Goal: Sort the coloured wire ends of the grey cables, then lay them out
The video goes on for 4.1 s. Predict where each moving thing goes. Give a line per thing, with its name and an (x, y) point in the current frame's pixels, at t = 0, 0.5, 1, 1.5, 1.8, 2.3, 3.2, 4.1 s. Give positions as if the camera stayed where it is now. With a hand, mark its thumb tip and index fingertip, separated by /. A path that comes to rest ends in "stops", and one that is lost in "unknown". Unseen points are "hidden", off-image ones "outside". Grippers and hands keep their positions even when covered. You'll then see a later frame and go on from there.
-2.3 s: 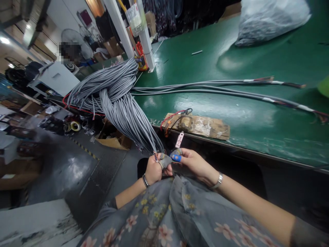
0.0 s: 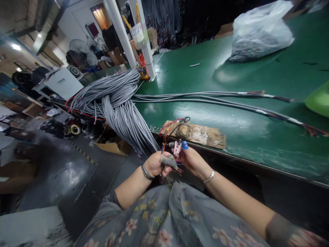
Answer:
left hand: (174, 160)/(172, 165) (175, 160)/(173, 165) (177, 167)/(172, 171) (179, 162)/(174, 165) (177, 163)/(173, 166) (177, 160)/(172, 164) stops

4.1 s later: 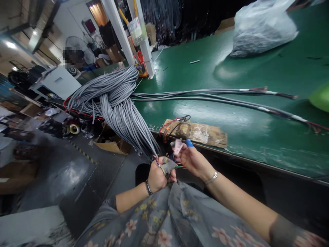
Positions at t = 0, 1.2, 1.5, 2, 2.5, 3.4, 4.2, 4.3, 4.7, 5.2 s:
left hand: (175, 161)/(172, 165) (173, 159)/(170, 164) (174, 161)/(170, 167) (172, 166)/(173, 164) (175, 162)/(176, 159) (173, 162)/(167, 161) (176, 162)/(170, 169) (176, 161)/(171, 167) stops
right hand: (183, 139)/(174, 145) (184, 146)/(177, 153) (177, 161)/(179, 163) (176, 153)/(177, 158) (181, 140)/(171, 146) (179, 164)/(176, 162) (174, 161)/(176, 161) (174, 160)/(177, 158) (178, 155)/(177, 157) (172, 160)/(175, 162)

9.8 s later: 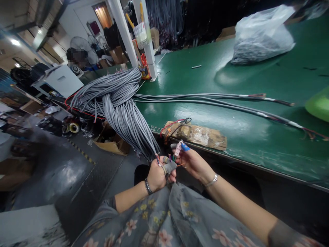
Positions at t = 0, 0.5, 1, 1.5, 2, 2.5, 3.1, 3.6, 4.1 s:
left hand: (178, 162)/(172, 166) (177, 158)/(171, 163) (178, 161)/(172, 165) (174, 155)/(169, 160) (174, 158)/(169, 163) (172, 154)/(167, 161) (175, 155)/(169, 161) (173, 158)/(167, 163) (183, 169)/(174, 172)
right hand: (182, 144)/(174, 148) (183, 143)/(177, 147) (184, 140)/(177, 147) (182, 143)/(177, 148) (183, 141)/(177, 146) (185, 141)/(176, 147) (184, 142)/(176, 146) (189, 144)/(177, 149) (176, 163)/(180, 166)

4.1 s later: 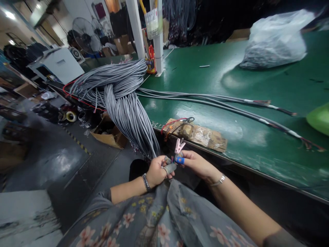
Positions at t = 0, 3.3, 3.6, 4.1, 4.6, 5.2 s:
grey cable with coloured wire ends: (169, 164) (166, 157) (167, 161) (170, 163) (162, 161) (164, 159)
left hand: (180, 165)/(171, 167) (175, 154)/(171, 159) (175, 157)/(173, 161) (177, 165)/(175, 157) (170, 161)/(167, 162) (162, 157)/(165, 163)

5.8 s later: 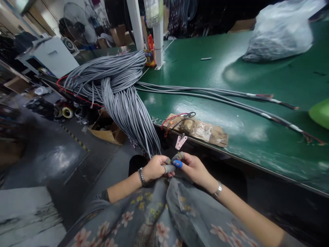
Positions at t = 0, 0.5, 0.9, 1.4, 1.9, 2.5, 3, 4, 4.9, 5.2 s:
grey cable with coloured wire ends: (171, 165) (169, 161) (170, 162) (169, 161) (169, 161) (170, 164) (171, 163) (174, 157) stops
left hand: (181, 169)/(173, 170) (174, 158)/(171, 164) (180, 165)/(173, 168) (175, 158)/(171, 164) (179, 162)/(172, 169) (178, 161)/(170, 168) (178, 162)/(171, 168) (177, 156)/(174, 158) (178, 157)/(176, 159) (178, 159)/(174, 162)
right hand: (173, 161)/(174, 163) (172, 157)/(174, 159) (171, 158)/(173, 161) (174, 157)/(176, 160) (170, 157)/(172, 160) (175, 153)/(175, 156) (173, 154)/(176, 156) (179, 136)/(178, 145) (183, 133)/(177, 139) (189, 132)/(176, 140)

